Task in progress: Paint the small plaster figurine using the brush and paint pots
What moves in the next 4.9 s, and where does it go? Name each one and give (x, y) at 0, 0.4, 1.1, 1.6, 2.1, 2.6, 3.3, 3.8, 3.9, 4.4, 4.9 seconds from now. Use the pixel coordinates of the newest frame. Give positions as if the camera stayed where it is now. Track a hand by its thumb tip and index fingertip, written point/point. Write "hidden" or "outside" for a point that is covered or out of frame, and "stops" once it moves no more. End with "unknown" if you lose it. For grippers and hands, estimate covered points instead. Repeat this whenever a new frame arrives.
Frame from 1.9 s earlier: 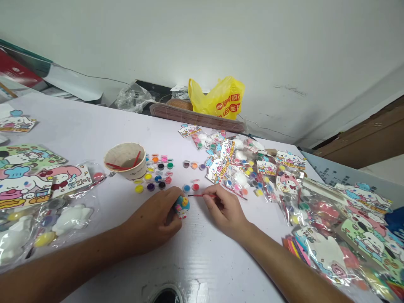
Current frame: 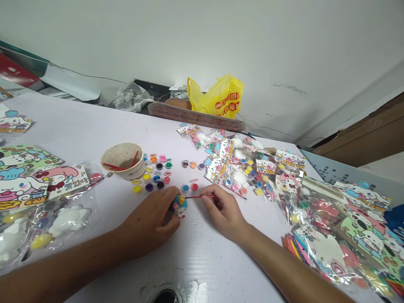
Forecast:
right hand: (202, 197)/(199, 199) (203, 193)/(199, 195) (201, 195)/(197, 196) (203, 193)/(199, 195) (201, 196)/(193, 197) (200, 198)/(192, 199) (200, 198)/(191, 197) (199, 198)/(192, 198) stops

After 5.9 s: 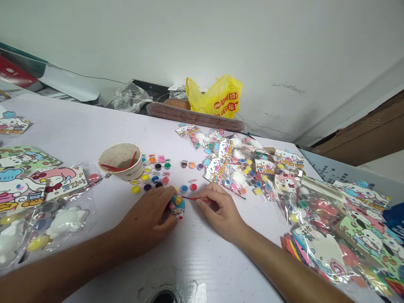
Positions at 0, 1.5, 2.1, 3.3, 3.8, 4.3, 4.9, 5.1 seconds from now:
left hand: (171, 210)/(173, 210) (170, 211)/(172, 211) (171, 210)/(169, 213) (171, 210)/(173, 209) (170, 211)/(172, 210) (171, 210)/(175, 209) (172, 214)/(182, 207) (168, 214)/(178, 208)

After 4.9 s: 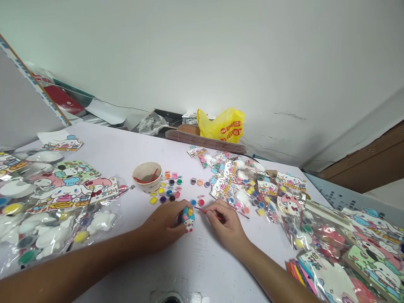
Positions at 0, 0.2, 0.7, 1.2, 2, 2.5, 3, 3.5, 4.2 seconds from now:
thin red paintbrush: (212, 213) (212, 212) (217, 208) (216, 205) (216, 204) (213, 212) (211, 215) (211, 216) (209, 221)
left hand: (183, 224)/(191, 219) (179, 224)/(187, 219) (179, 225)/(189, 215) (179, 227)/(190, 220) (179, 227)/(188, 220) (180, 225)/(192, 213) (182, 225)/(193, 207) (178, 229)/(195, 210) (179, 224)/(192, 211)
right hand: (208, 211)/(204, 218) (210, 210)/(205, 215) (214, 207)/(212, 210) (215, 206)/(211, 208) (215, 205)/(214, 210) (213, 210)/(213, 218) (211, 215)/(210, 222) (211, 216)/(211, 222) (210, 223)/(209, 228)

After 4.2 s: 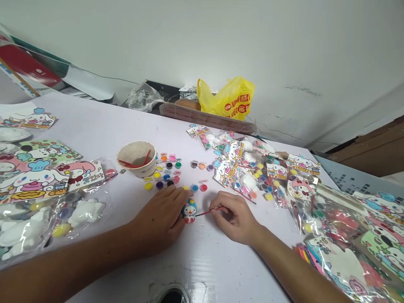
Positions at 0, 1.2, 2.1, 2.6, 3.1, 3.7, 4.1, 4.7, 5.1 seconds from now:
thin red paintbrush: (213, 210) (217, 199) (220, 195) (220, 195) (221, 194) (224, 187) (224, 185) (220, 188) (221, 190)
left hand: (179, 212)/(193, 197) (174, 211)/(192, 195) (169, 219)/(184, 206) (166, 222)/(179, 215) stops
right hand: (215, 211)/(213, 217) (220, 194)/(224, 207) (220, 194)/(218, 204) (222, 195)/(221, 202) (222, 193)/(223, 202) (228, 189)/(227, 200) (227, 186)/(224, 191) (223, 187)/(222, 197) (224, 188)/(225, 202)

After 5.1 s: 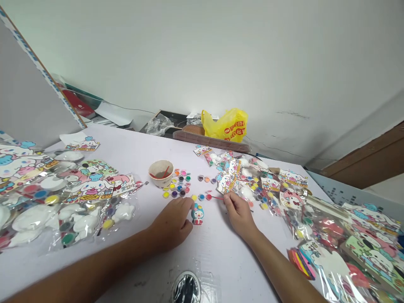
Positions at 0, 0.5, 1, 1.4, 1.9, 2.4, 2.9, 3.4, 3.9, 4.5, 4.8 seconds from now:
thin red paintbrush: (223, 198) (222, 202) (212, 217) (211, 218) (213, 218) (214, 218) (214, 217) (210, 224) stops
left hand: (181, 222)/(190, 217) (183, 221)/(195, 207) (184, 220)/(197, 205) (182, 221)/(191, 215) stops
right hand: (225, 196)/(227, 207) (224, 197)/(229, 210) (215, 212)/(219, 222) (215, 215)/(220, 223) (217, 214)/(220, 223) (217, 213)/(222, 222) (218, 212)/(223, 222) (214, 217)/(220, 228) (211, 216)/(218, 230) (210, 218)/(217, 233) (210, 218)/(216, 233)

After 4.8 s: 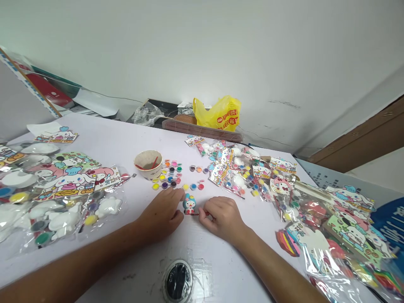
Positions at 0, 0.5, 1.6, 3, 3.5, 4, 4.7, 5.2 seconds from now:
thin red paintbrush: (200, 215) (201, 213) (202, 210) (147, 159) (149, 158) (149, 158) (146, 153) (144, 152)
right hand: (201, 207)/(208, 222) (202, 206)/(209, 220) (205, 203)/(211, 215) (147, 155)/(150, 157) (148, 154)/(153, 157) (151, 156)/(153, 160) (149, 148)/(152, 152) (146, 146)/(153, 152)

